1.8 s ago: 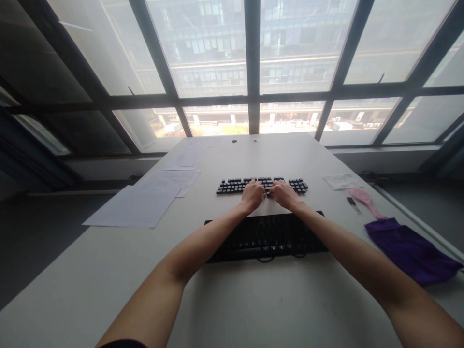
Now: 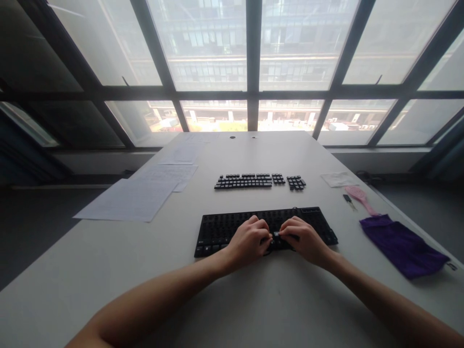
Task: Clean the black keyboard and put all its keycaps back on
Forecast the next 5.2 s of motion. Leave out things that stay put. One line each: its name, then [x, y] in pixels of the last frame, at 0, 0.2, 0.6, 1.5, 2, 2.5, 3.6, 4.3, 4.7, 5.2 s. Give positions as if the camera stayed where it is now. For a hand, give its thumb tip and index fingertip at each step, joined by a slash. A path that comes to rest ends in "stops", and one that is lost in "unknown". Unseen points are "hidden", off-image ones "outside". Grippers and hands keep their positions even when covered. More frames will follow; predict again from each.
black keycap: [277, 235] [276, 235] [278, 236] [284, 237] [287, 237] hidden hidden hidden hidden hidden
black keycap: hidden hidden hidden hidden hidden [292, 187] [309, 222] [314, 231] stops
black keycap: hidden hidden hidden hidden hidden [300, 186] [313, 201] [320, 226] stops
left hand: [271, 239]/[271, 243] [272, 239]/[270, 243] [273, 241]/[275, 236] [277, 243]/[279, 239] [276, 242]/[280, 239] [291, 188]/[292, 186] [308, 221]/[309, 222] [314, 232]/[315, 235] stops
right hand: [281, 235]/[280, 240] [281, 235]/[281, 244] [284, 240]/[282, 245] [287, 238]/[291, 244] [292, 238]/[289, 240] [304, 187]/[300, 186] [315, 201]/[313, 203] [322, 229]/[321, 233] stops

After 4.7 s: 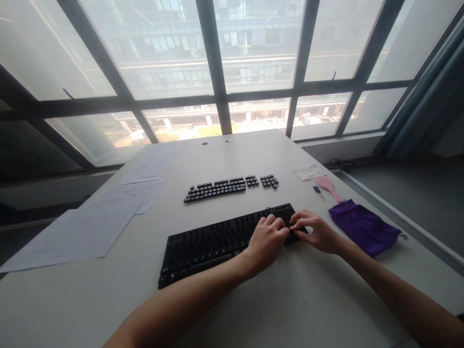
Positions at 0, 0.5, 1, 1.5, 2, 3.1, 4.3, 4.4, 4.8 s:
black keycap: [276, 188] [276, 188] [276, 188] [276, 188] [275, 186] [295, 226] stops
left hand: [287, 235]/[287, 236] [287, 231]/[288, 234] [289, 233]/[287, 237] [289, 234]/[288, 231] [294, 242]/[293, 227] stops
right hand: [295, 231]/[293, 234] [295, 231]/[293, 234] [295, 230]/[293, 234] [290, 203]/[287, 204] [277, 187]/[275, 188] [299, 225]/[299, 227] [300, 227]/[298, 232] [301, 227]/[298, 233] [303, 229]/[301, 234]

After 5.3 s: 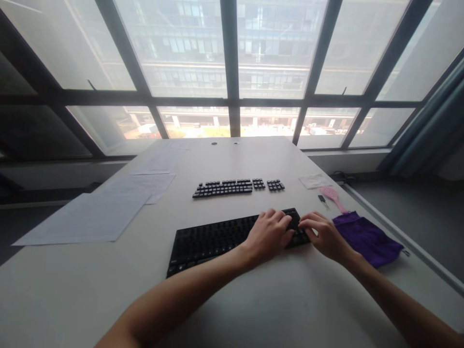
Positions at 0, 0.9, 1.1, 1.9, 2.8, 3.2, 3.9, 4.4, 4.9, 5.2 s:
black keycap: hidden [194, 199] [193, 200] [175, 251] [176, 258] [177, 261] [177, 262] [178, 263] hidden hidden
black keycap: hidden [200, 198] [200, 199] [182, 249] [185, 256] [184, 256] [184, 259] [185, 260] hidden hidden
left hand: [293, 233]/[292, 222] [194, 200]/[198, 197] [194, 200]/[197, 200] [174, 253]/[177, 250] [174, 258]/[180, 259] [174, 263]/[181, 261] [175, 266]/[182, 260] [176, 263]/[181, 264] [187, 209]/[191, 206] [203, 196]/[206, 196]
right hand: [307, 226]/[299, 229] [200, 198]/[201, 200] [200, 198]/[202, 202] [187, 250]/[182, 253] [189, 255]/[184, 259] [187, 255]/[186, 262] [186, 259]/[188, 265] [188, 261]/[187, 266] [213, 202]/[212, 203] [210, 195]/[211, 199]

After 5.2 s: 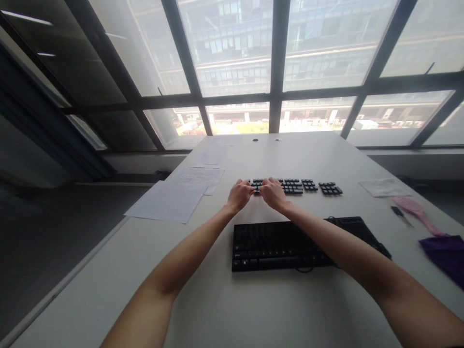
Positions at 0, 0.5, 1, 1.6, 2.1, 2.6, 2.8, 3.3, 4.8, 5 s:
black keycap: [254, 192] [255, 195] [254, 242] [255, 246] [255, 247] [255, 250] [255, 249] [255, 250] hidden hidden
black keycap: [260, 192] [259, 195] [261, 239] [259, 245] [258, 247] [259, 249] [260, 248] [259, 249] hidden hidden
left hand: [254, 191]/[256, 191] [254, 195]/[255, 195] [252, 244]/[253, 243] [254, 247]/[256, 250] [254, 249]/[255, 252] [254, 252]/[258, 253] [255, 251]/[257, 255] [253, 251]/[257, 254] [264, 191]/[265, 194] [263, 192]/[264, 194]
right hand: [261, 191]/[261, 194] [259, 193]/[259, 198] [264, 242]/[263, 244] [262, 246]/[260, 250] [261, 247]/[261, 254] [261, 252]/[264, 258] [262, 253]/[263, 257] [262, 251]/[262, 256] [267, 191]/[267, 195] [267, 191]/[267, 195]

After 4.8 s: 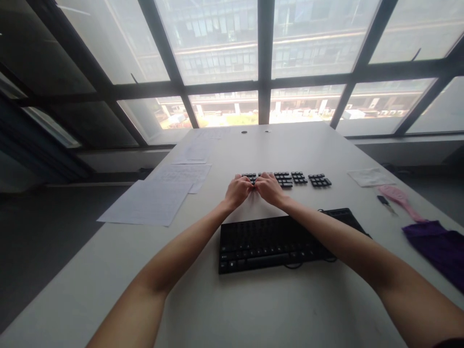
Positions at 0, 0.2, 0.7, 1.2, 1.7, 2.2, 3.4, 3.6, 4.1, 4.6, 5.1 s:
black keycap: [252, 188] [252, 189] [255, 242] [256, 244] [256, 245] [257, 247] hidden hidden hidden hidden hidden
black keycap: [256, 188] [256, 188] [262, 240] [261, 242] [261, 244] [262, 246] hidden hidden hidden hidden hidden
black keycap: hidden hidden hidden hidden hidden hidden hidden [260, 187] [260, 188] [266, 226] [269, 241]
black keycap: hidden hidden hidden hidden hidden hidden hidden [268, 186] [264, 187] [277, 224] [274, 240]
left hand: [253, 187]/[255, 190] [252, 188]/[254, 191] [254, 243]/[256, 245] [255, 244]/[258, 248] [256, 247]/[259, 251] [256, 249]/[258, 252] [255, 195]/[257, 192] [259, 188]/[261, 187] [261, 186]/[261, 192] [264, 227]/[267, 225] [268, 244]/[270, 246]
right hand: [256, 187]/[257, 191] [256, 187]/[256, 191] [267, 241]/[264, 244] [264, 243]/[260, 248] [262, 244]/[263, 251] [265, 248]/[265, 252] [274, 195]/[271, 195] [269, 185]/[269, 189] [265, 186]/[264, 192] [278, 226]/[277, 228] [276, 242]/[275, 246]

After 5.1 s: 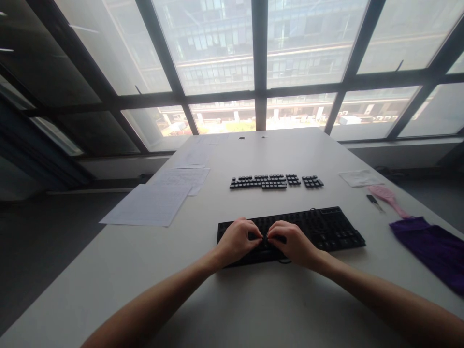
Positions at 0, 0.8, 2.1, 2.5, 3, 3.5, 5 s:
black keycap: hidden hidden [264, 187] [264, 187] [273, 217] [275, 233] [276, 239]
black keycap: hidden hidden [270, 187] [268, 187] [280, 207] [280, 228] [280, 237]
left hand: [262, 240]/[263, 243] [264, 243]/[262, 249] [264, 187]/[266, 187] [265, 188]/[266, 192] [271, 218]/[273, 219] [275, 235]/[277, 237] [277, 242]/[277, 246]
right hand: [270, 238]/[268, 242] [270, 242]/[272, 247] [270, 185]/[268, 188] [267, 188]/[268, 192] [282, 208]/[281, 210] [283, 230]/[281, 233] [283, 239]/[285, 244]

